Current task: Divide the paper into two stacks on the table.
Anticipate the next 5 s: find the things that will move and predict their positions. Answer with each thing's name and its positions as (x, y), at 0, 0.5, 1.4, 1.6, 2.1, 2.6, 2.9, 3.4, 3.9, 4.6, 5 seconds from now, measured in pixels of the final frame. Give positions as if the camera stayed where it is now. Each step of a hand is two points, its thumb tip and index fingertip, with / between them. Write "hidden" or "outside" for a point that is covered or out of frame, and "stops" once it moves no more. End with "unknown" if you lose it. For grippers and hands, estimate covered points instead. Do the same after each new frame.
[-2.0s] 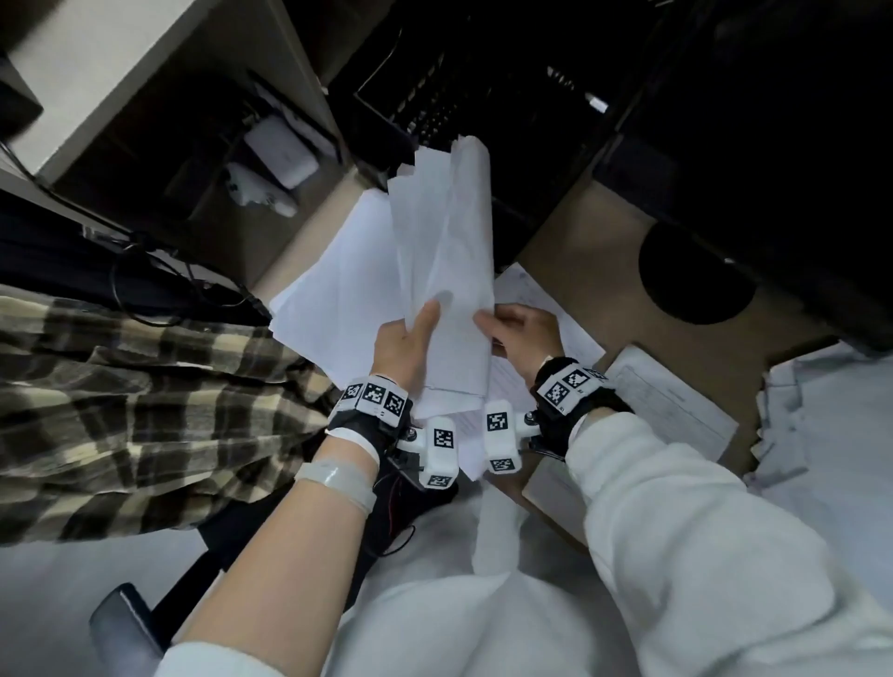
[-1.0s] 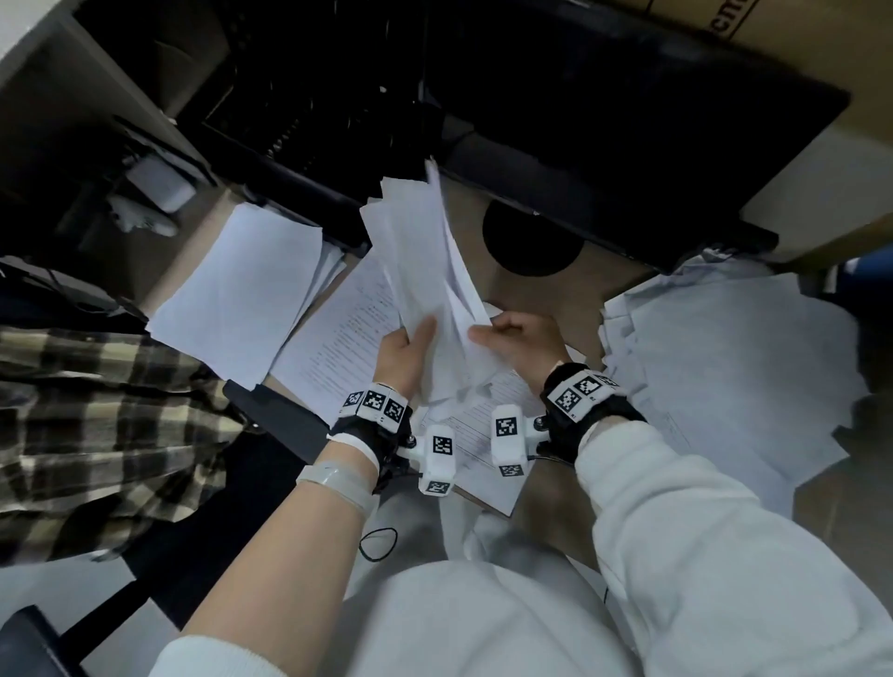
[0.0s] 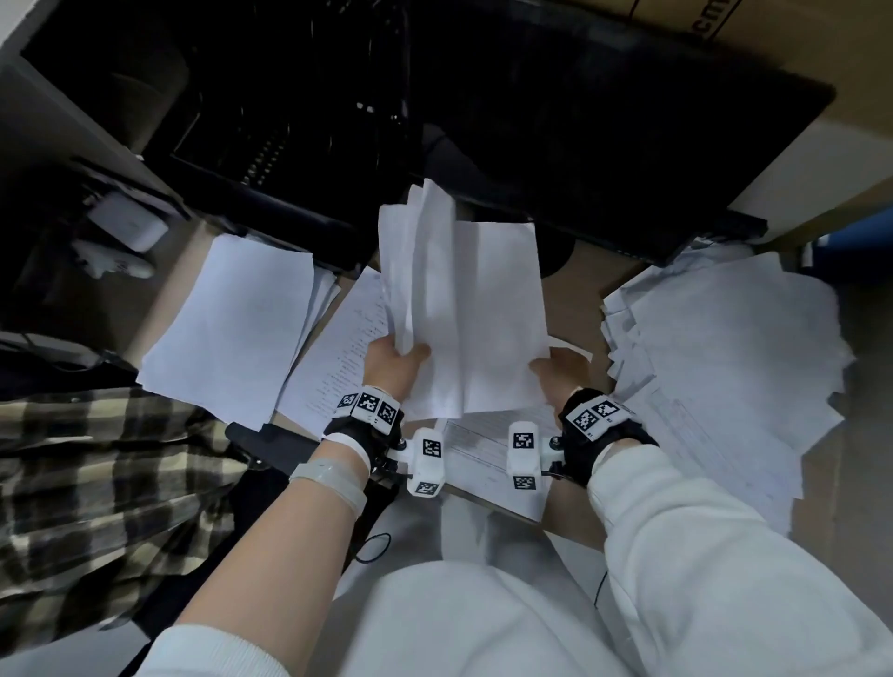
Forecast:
bundle of white paper sheets: (421, 296) (336, 310) (164, 315) (256, 285) (364, 298) (422, 326) (438, 327) (406, 309) (423, 289) (427, 303) (419, 307)
blank white sheet: (495, 315) (429, 328) (287, 303) (234, 329) stops
left hand: (427, 345)/(418, 345) (347, 364)/(345, 374) (212, 356)/(192, 367) (285, 333)/(267, 345) (354, 321)/(370, 335) (411, 351)/(435, 353) (423, 353)/(446, 357) (404, 330)/(423, 342) (433, 345)/(437, 347) (452, 357)/(437, 356) (427, 355)/(415, 367)
right hand: (534, 360)/(531, 367) (459, 367)/(470, 383) (267, 346)/(290, 344) (282, 325)/(295, 320) (419, 297)/(409, 311) (452, 394)/(453, 348) (466, 397)/(465, 325) (430, 364)/(442, 319) (422, 333)/(426, 326) (486, 328)/(488, 338) (511, 337)/(513, 352)

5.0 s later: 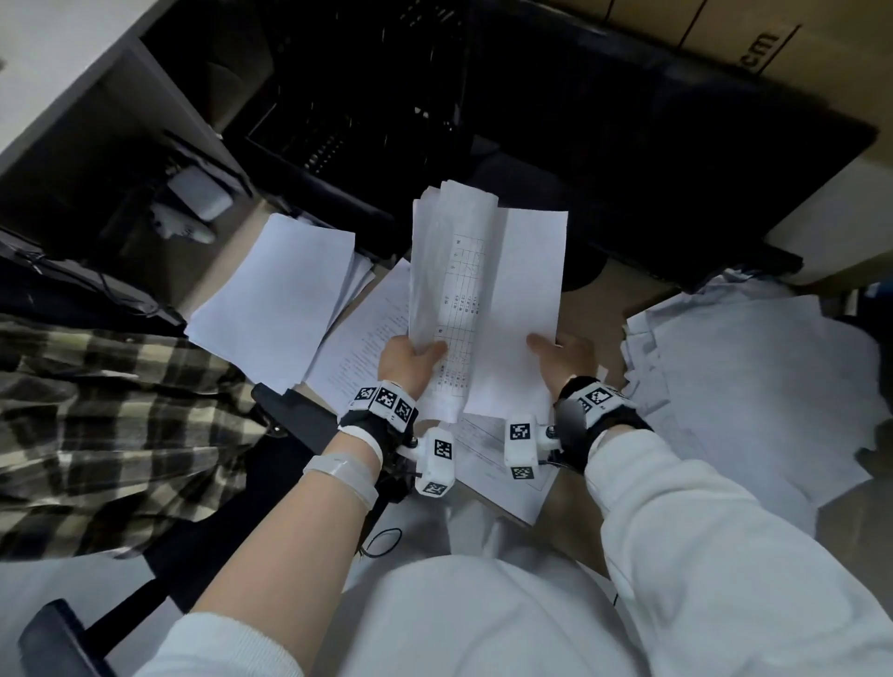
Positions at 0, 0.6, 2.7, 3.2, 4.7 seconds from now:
bundle of white paper sheets: (444, 296) (194, 274) (312, 299) (396, 298) (482, 371)
blank white sheet: (516, 310) (337, 292) (277, 293) stops
sheet with two printed blocks: (463, 300) (220, 285) (406, 341) (395, 360) (395, 360)
left hand: (444, 341)/(431, 352) (229, 316)/(222, 329) (300, 326)/(303, 339) (378, 312)/(367, 333) (464, 393)/(457, 414)
right hand: (527, 338)/(527, 352) (367, 323)/(368, 346) (434, 375)/(446, 377) (402, 318)/(416, 318) (566, 419)/(578, 420)

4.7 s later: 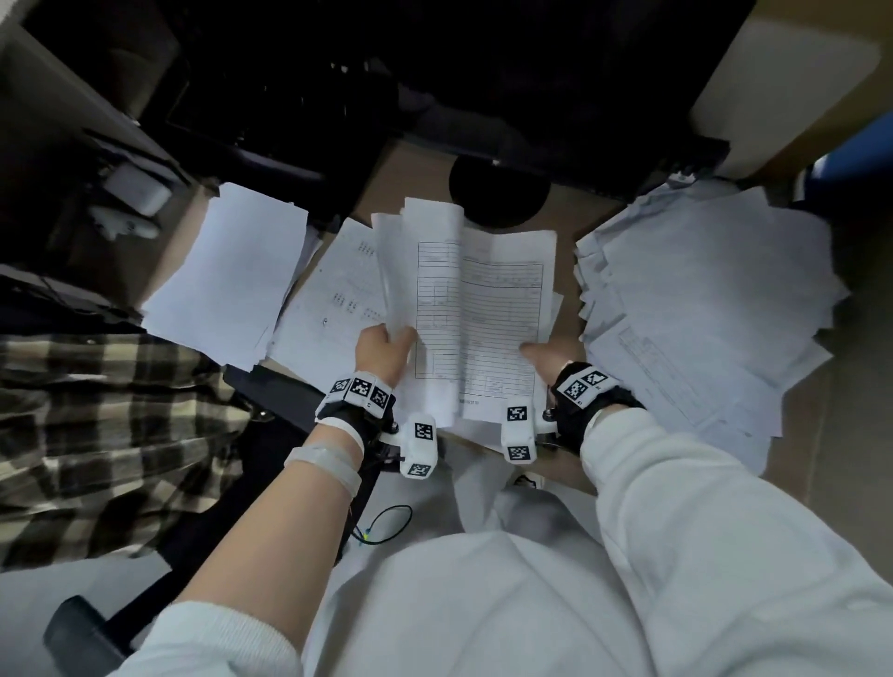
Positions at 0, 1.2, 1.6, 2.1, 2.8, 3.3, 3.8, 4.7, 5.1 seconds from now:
bundle of white paper sheets: (423, 307) (440, 295) (440, 349) (412, 264) (295, 208) (391, 254) (385, 283) (452, 310) (499, 345)
printed form sheet: (502, 324) (506, 290) (513, 318) (496, 268) (514, 259) (502, 345) (493, 335) (503, 291) (503, 291)
left hand: (410, 332)/(404, 351) (439, 314)/(427, 318) (437, 360)/(432, 364) (412, 298)/(409, 295) (313, 249)/(312, 248) (393, 289)/(385, 283) (388, 318)/(378, 314) (435, 290)/(453, 322) (441, 356)/(432, 335)
right hand: (517, 344)/(534, 346) (493, 307)/(501, 321) (555, 346)/(566, 325) (553, 323)/(517, 289) (573, 261)/(579, 272) (560, 334)/(562, 331) (556, 338)/(556, 334) (461, 298)/(481, 312) (529, 351)/(557, 352)

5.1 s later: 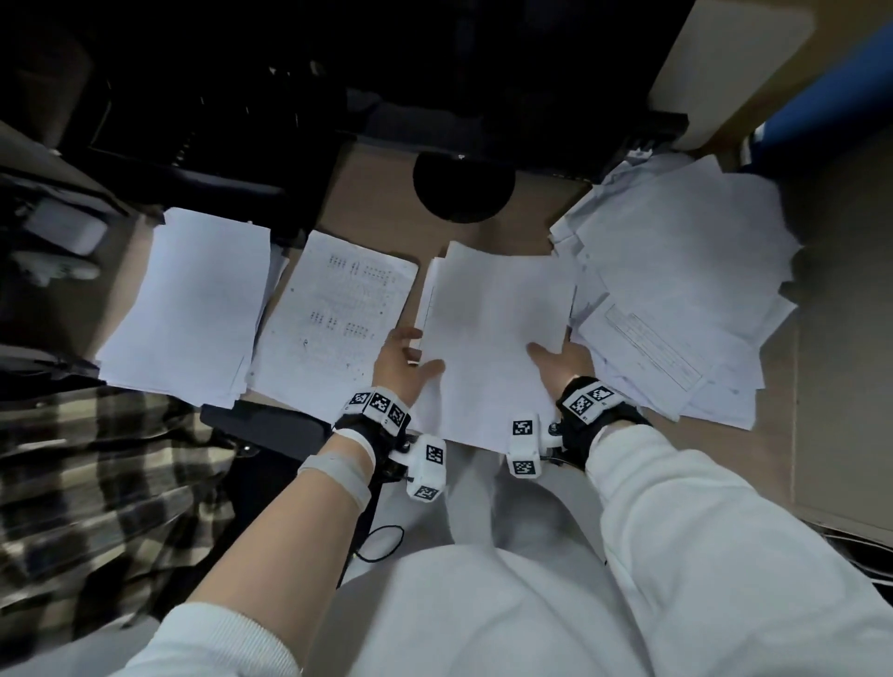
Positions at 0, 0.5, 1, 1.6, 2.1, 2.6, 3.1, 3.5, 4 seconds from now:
bundle of white paper sheets: (495, 342) (493, 363) (483, 319) (469, 290) (354, 292) (236, 295) (209, 299) (210, 310) (210, 310)
left hand: (438, 362)/(424, 341) (449, 360)/(429, 359) (434, 338)/(422, 359) (393, 337)/(394, 336) (252, 345)/(257, 339) (154, 359)/(144, 362) (120, 344)/(79, 345) (208, 323)/(202, 313) (492, 309)/(499, 303)
right hand: (525, 343)/(550, 339) (538, 363)/(548, 377) (537, 311)/(548, 326) (551, 293)/(547, 297) (404, 297)/(399, 299) (235, 303)/(256, 301) (225, 326)/(226, 325) (274, 301)/(267, 300) (563, 311)/(555, 310)

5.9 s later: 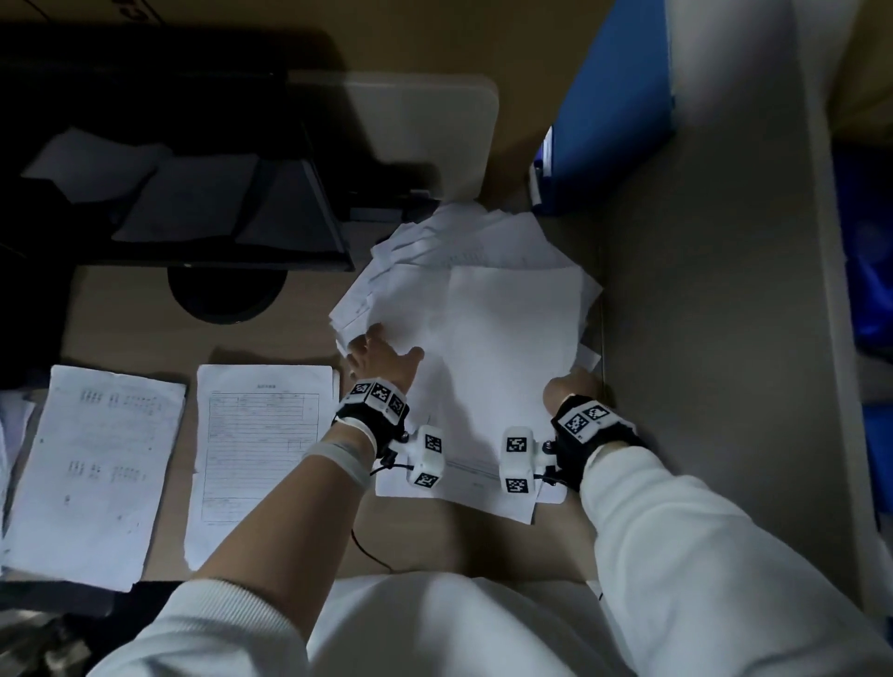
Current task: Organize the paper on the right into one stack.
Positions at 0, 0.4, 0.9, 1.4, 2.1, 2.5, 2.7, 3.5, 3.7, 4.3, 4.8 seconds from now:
bunch of blank white sheets: (505, 366) (450, 355) (434, 361) (453, 417) (449, 448) (439, 491) (448, 515) (439, 450) (403, 427) (427, 429) (493, 338)
printed form sheet: hidden hidden hidden hidden hidden hidden hidden hidden hidden (329, 372) (372, 372)
left hand: (417, 352)/(376, 328) (397, 324)/(384, 331) (390, 354)/(385, 361) (411, 370)/(394, 345) (389, 460)/(378, 457) (394, 485)/(370, 470) (395, 492)/(367, 470) (429, 422)/(409, 392) (401, 386)/(393, 393) (343, 389)/(347, 419) (316, 351)/(324, 356)
right hand: (558, 382)/(565, 377) (519, 314)/(504, 304) (477, 337)/(481, 296) (482, 396)/(504, 368) (519, 394)/(513, 371) (491, 440)/(494, 402) (491, 451)/(494, 417) (452, 390)/(460, 377) (449, 426)/(415, 393) (480, 384)/(487, 394) (553, 321)/(566, 310)

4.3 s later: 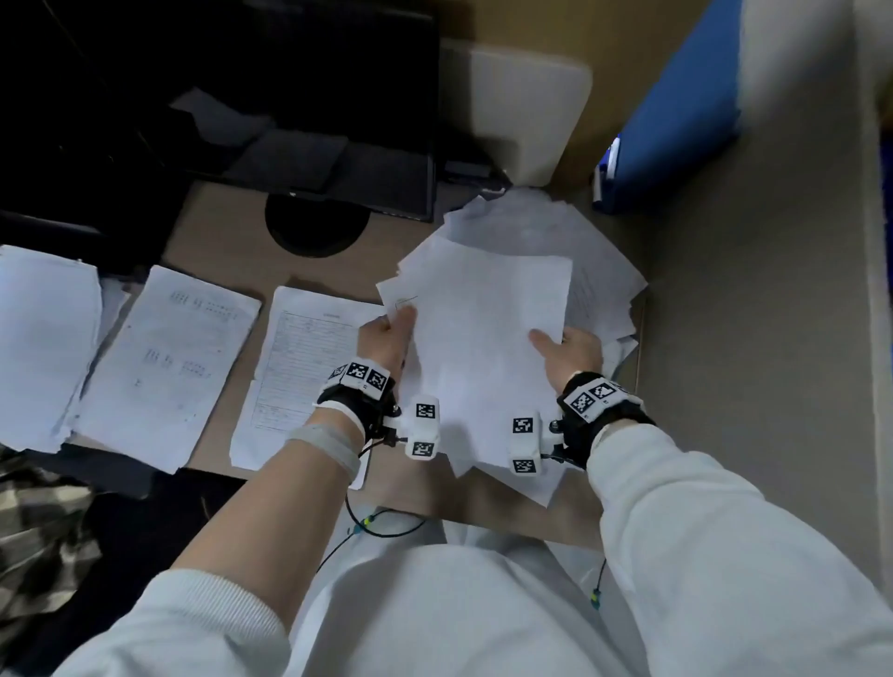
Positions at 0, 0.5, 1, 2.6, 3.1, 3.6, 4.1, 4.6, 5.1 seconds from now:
bunch of blank white sheets: (486, 349) (556, 284) (525, 273) (491, 305) (554, 326) (536, 326) (572, 354) (502, 334) (558, 392)
printed form sheet: (398, 300) (437, 312) (426, 309) (309, 378) stops
left hand: (414, 308)/(411, 337) (395, 273)/(400, 280) (413, 283)/(416, 281) (448, 292)/(417, 285) (477, 285)/(462, 266) (469, 313)/(461, 316) (449, 294)/(449, 309) (437, 344)/(430, 357) (450, 368)/(444, 383)
right hand: (532, 330)/(536, 341) (612, 273)/(624, 270) (567, 258)/(572, 261) (530, 288)/(556, 316) (577, 339)/(584, 344) (558, 334)/(575, 358) (604, 375)/(616, 392) (524, 342)/(563, 369) (592, 398)/(610, 407)

